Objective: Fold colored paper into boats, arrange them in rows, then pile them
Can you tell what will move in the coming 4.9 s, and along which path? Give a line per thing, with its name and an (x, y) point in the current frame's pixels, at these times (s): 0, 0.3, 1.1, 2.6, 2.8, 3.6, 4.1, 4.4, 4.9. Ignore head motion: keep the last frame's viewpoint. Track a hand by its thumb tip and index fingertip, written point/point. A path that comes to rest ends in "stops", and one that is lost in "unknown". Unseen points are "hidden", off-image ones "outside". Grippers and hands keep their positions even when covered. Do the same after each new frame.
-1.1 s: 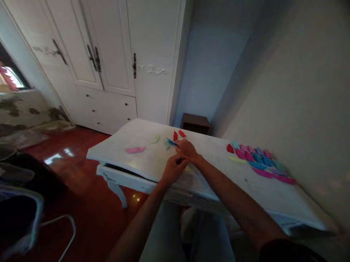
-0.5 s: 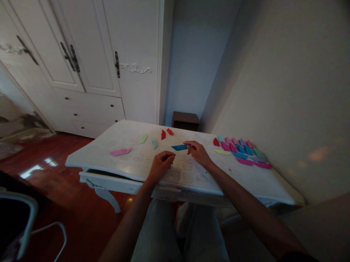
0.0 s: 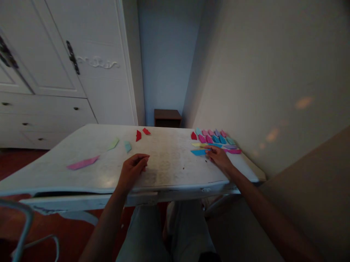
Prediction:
pale teal paper boat: (128, 147) (128, 147) (128, 147) (128, 147) (130, 145) (170, 148) (234, 156) (239, 157) (241, 156)
left hand: (149, 159)/(149, 158) (150, 158)/(148, 157) (149, 159)/(148, 157) (134, 147)/(125, 148) (132, 149)/(128, 148) (163, 153)/(165, 148) (231, 159)/(232, 156) (232, 159)/(232, 158) (237, 158)/(236, 158)
right hand: (205, 150)/(203, 148) (204, 158)/(201, 152) (202, 157)/(200, 152) (181, 164)/(178, 166) (182, 163)/(179, 165) (181, 164)/(178, 165) (181, 166)/(176, 163) (177, 167)/(178, 166) (175, 164)/(175, 166)

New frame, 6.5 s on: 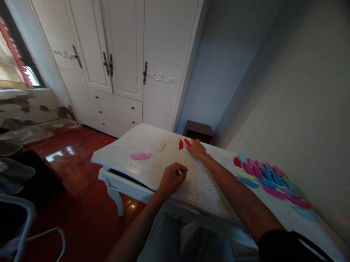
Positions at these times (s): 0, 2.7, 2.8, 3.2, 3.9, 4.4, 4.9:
red paper boat: (188, 143) (281, 199) stops
left hand: (184, 173)/(188, 172) (190, 171)/(183, 168) (190, 171)/(183, 168) (192, 172)/(184, 169) (190, 171)/(184, 169) (186, 169)/(184, 169) (140, 159)/(138, 152)
right hand: (187, 145)/(190, 142) (274, 205)/(269, 196) (273, 204)/(269, 195) (272, 204)/(272, 195) (257, 203)/(254, 197) (227, 186)/(229, 191) (227, 190)/(231, 199)

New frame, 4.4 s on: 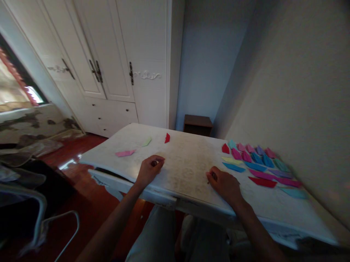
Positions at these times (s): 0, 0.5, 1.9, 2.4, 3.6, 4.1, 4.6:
pink paper boat: (125, 154) (127, 154) (241, 177) (238, 174) (235, 174) stops
left hand: (164, 161)/(164, 161) (124, 156)/(123, 150) (234, 177)/(232, 176) (232, 174)/(229, 173) (165, 162)/(163, 167) (160, 155)/(158, 162) (159, 154)/(157, 161)
right hand: (209, 173)/(211, 178) (206, 177)/(212, 185) (220, 196)/(223, 205) (220, 190)/(223, 201) (185, 152)/(184, 149) (170, 140)/(165, 142) (172, 146)/(171, 146)

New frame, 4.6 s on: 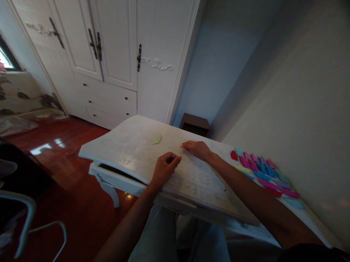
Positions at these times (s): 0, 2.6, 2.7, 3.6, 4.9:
right hand: (186, 147)/(182, 146) (293, 210)/(288, 206) (295, 210)/(290, 203) (291, 207)/(291, 203) (232, 183)/(224, 180)

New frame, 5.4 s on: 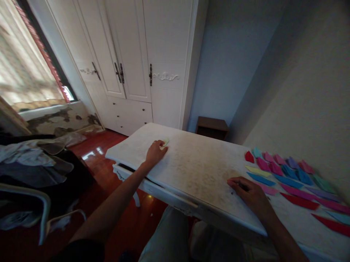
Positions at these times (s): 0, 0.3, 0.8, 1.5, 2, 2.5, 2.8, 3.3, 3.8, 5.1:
light green paper boat: (165, 144) (168, 142) (181, 149) (271, 197) (285, 203) stops
left hand: (166, 147)/(164, 145) (165, 145)/(165, 143) (176, 151)/(177, 149) (261, 191)/(264, 192) (280, 199)/(278, 195) (247, 183)/(242, 187) (207, 172)/(199, 177) (201, 171)/(188, 176) (201, 169)/(191, 175) (199, 166)/(189, 174)
right hand: (229, 182)/(228, 182) (230, 180)/(228, 184) (229, 183)/(227, 187) (245, 212)/(241, 212) (244, 212)/(240, 212) (245, 209)/(242, 212) (239, 198)/(235, 199) (201, 173)/(199, 173) stops

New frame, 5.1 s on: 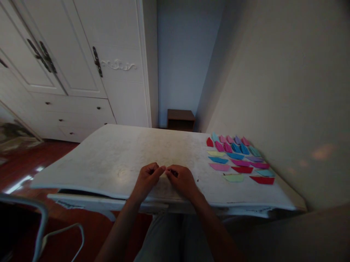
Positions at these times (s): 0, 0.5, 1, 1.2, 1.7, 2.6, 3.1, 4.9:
left hand: (164, 167)/(155, 178) (164, 167)/(155, 178) (163, 166)/(154, 178) (163, 166)/(154, 177) (162, 166)/(153, 178) (162, 166)/(153, 179) (162, 166)/(154, 179) (226, 142)/(220, 134)
right hand: (166, 172)/(164, 173) (171, 165)/(169, 169) (168, 169)/(165, 171) (167, 170)/(165, 172) (167, 172)/(164, 173) (166, 173)/(163, 175) (169, 175)/(165, 175) (234, 147)/(235, 141)

